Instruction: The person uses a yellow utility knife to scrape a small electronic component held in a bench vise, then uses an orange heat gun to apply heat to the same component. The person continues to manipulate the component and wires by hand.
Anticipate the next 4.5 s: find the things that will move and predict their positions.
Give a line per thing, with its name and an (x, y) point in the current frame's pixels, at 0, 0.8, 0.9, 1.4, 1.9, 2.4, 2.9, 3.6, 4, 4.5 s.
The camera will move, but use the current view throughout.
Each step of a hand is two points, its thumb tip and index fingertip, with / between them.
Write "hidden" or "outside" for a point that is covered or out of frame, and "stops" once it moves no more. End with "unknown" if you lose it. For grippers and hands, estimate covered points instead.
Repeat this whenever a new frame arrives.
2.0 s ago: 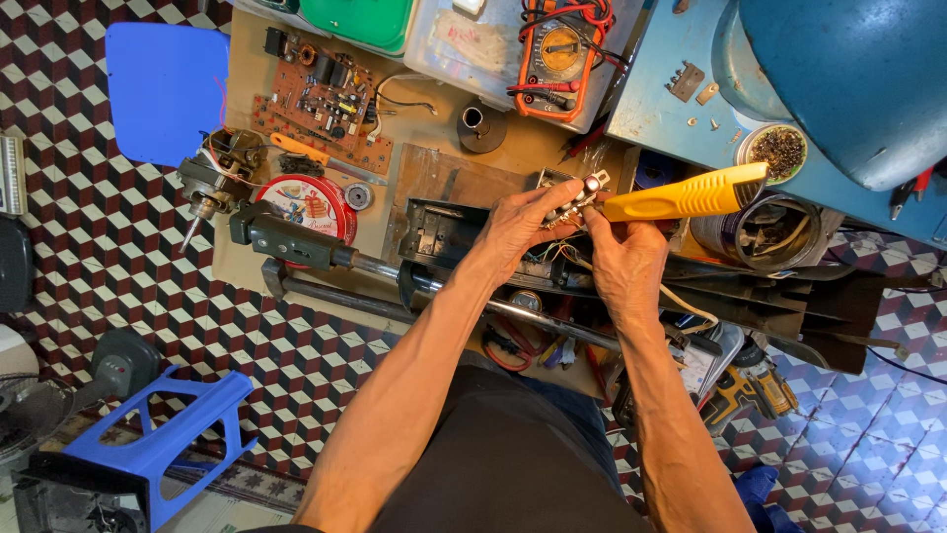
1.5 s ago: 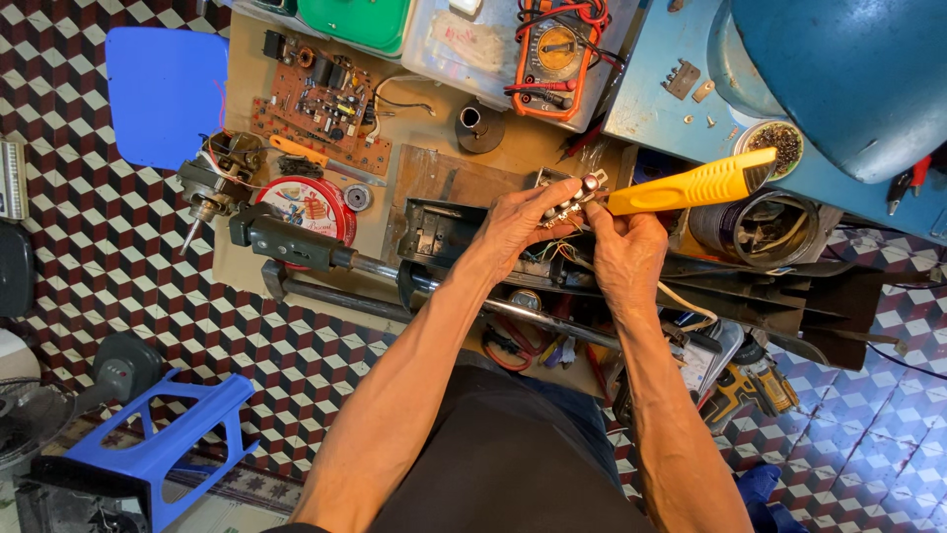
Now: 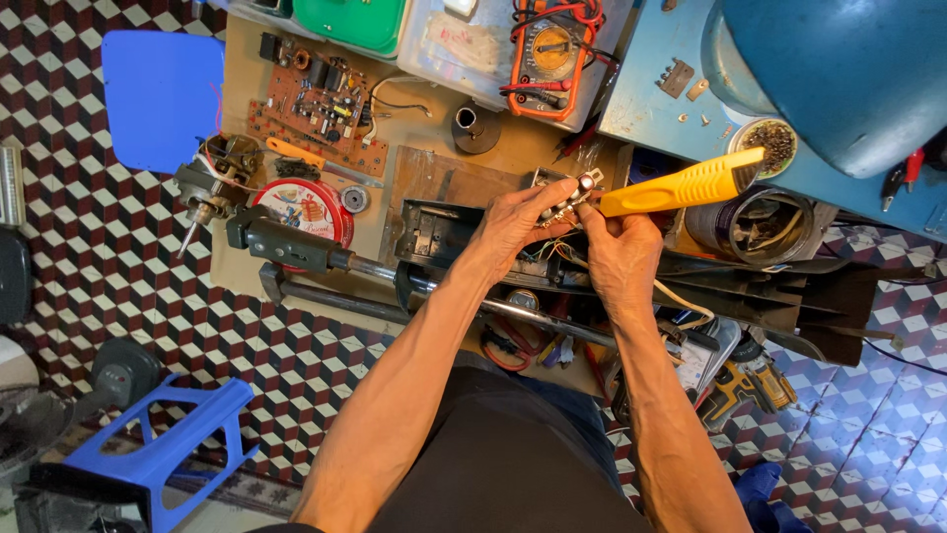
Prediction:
yellow utility knife: (679, 187) (850, 172) (884, 129) (941, 120) stops
small push-button switch assembly with wires: (570, 198) (563, 196) (560, 195) (558, 200) (556, 202) (551, 214) (562, 220) stops
orange soldering heat gun: hidden outside outside outside outside outside (900, 320) (889, 325) stops
left hand: (560, 187)/(574, 192) (560, 182)/(571, 186) (555, 181)/(564, 188) (561, 185)/(565, 189) (553, 188)/(564, 188) (541, 205)/(556, 210) (557, 208)/(573, 209) stops
right hand: (583, 207)/(585, 209) (784, 239)/(775, 253) (803, 202)/(798, 210) outside outside outside (785, 291)/(786, 294) (788, 291)/(833, 287) (782, 290)/(832, 286) (780, 291)/(820, 284)

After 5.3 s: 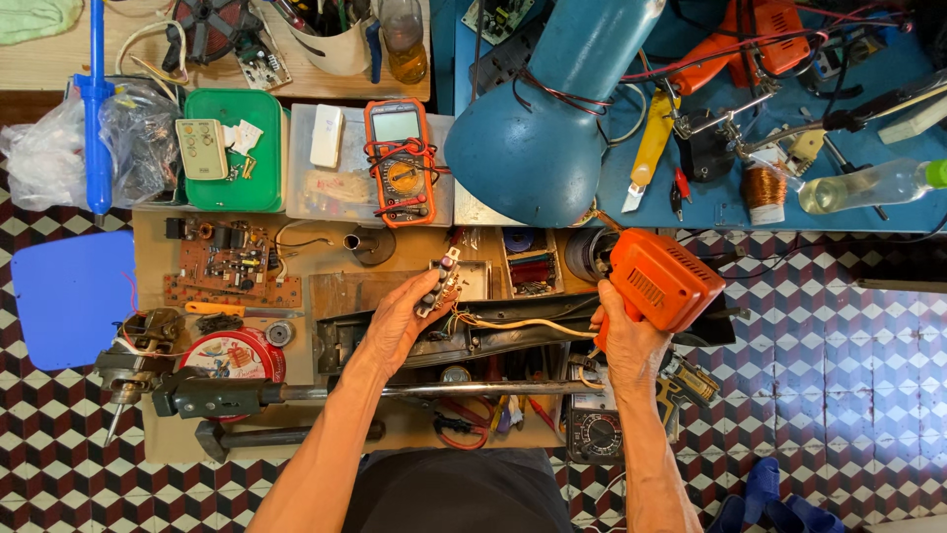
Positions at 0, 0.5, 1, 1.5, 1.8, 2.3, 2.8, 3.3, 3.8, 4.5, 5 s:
orange soldering heat gun: (658, 281) (661, 284) (660, 284) (650, 285) (646, 285) (644, 287) (661, 299) (662, 301) (653, 304) (576, 336) (541, 337)
right hand: (606, 285)/(618, 276) (606, 286)/(618, 278) (604, 289)/(612, 279) (594, 290)/(609, 279) (592, 293)/(599, 290) (592, 292)/(601, 286) (619, 303)/(613, 291) (636, 301)/(620, 294) (641, 300)/(622, 290) (523, 358)/(536, 344) (500, 370)/(517, 339)

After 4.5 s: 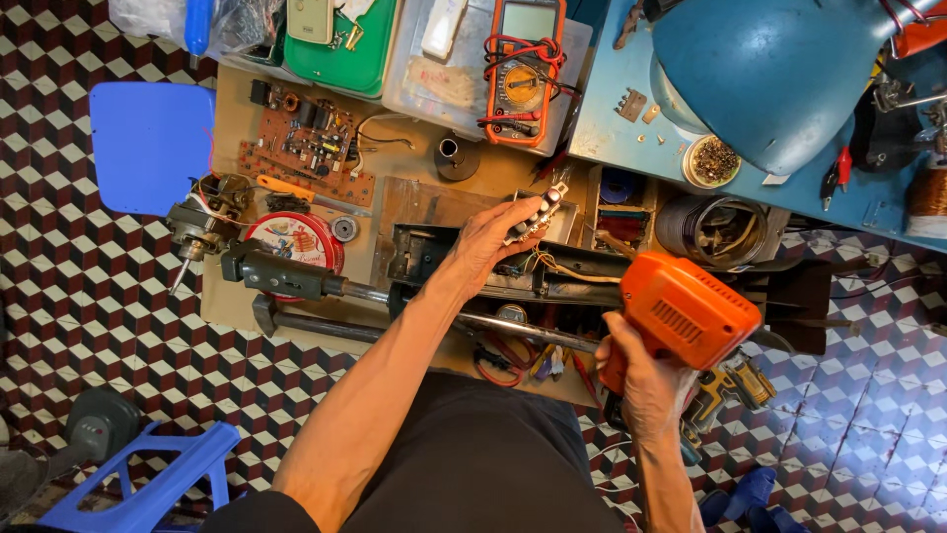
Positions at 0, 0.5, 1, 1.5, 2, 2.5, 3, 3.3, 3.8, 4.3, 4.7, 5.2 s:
orange soldering heat gun: (679, 314) (634, 304) (628, 300) (625, 296) stops
right hand: (613, 321)/(628, 310) (579, 326)/(605, 299) (574, 324)/(617, 287) (578, 325)/(594, 296) (576, 324)/(608, 288) (581, 321)/(578, 300) (575, 317)/(597, 291) (576, 316)/(602, 290) (578, 313)/(600, 293) (575, 311)/(597, 293) (579, 313)/(574, 295) (573, 315)/(592, 291)

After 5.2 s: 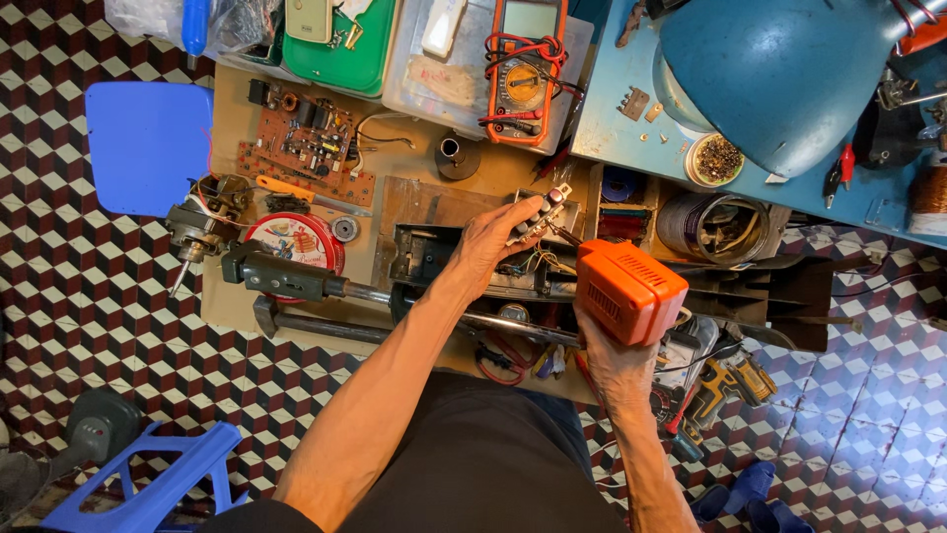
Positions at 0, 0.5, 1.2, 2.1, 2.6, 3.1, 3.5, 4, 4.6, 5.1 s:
orange soldering heat gun: (629, 292) (639, 294) (637, 293) (633, 292) (635, 292) (634, 290) (633, 291) (651, 296) (815, 270) (822, 273)
right hand: (577, 317)/(596, 293) (588, 314)/(616, 289) (583, 311)/(611, 287) (578, 313)/(626, 277) (581, 313)/(609, 290) (582, 309)/(619, 281) (580, 309)/(599, 293) (596, 313)/(665, 283) (740, 261)/(757, 257) (744, 260)/(766, 251)

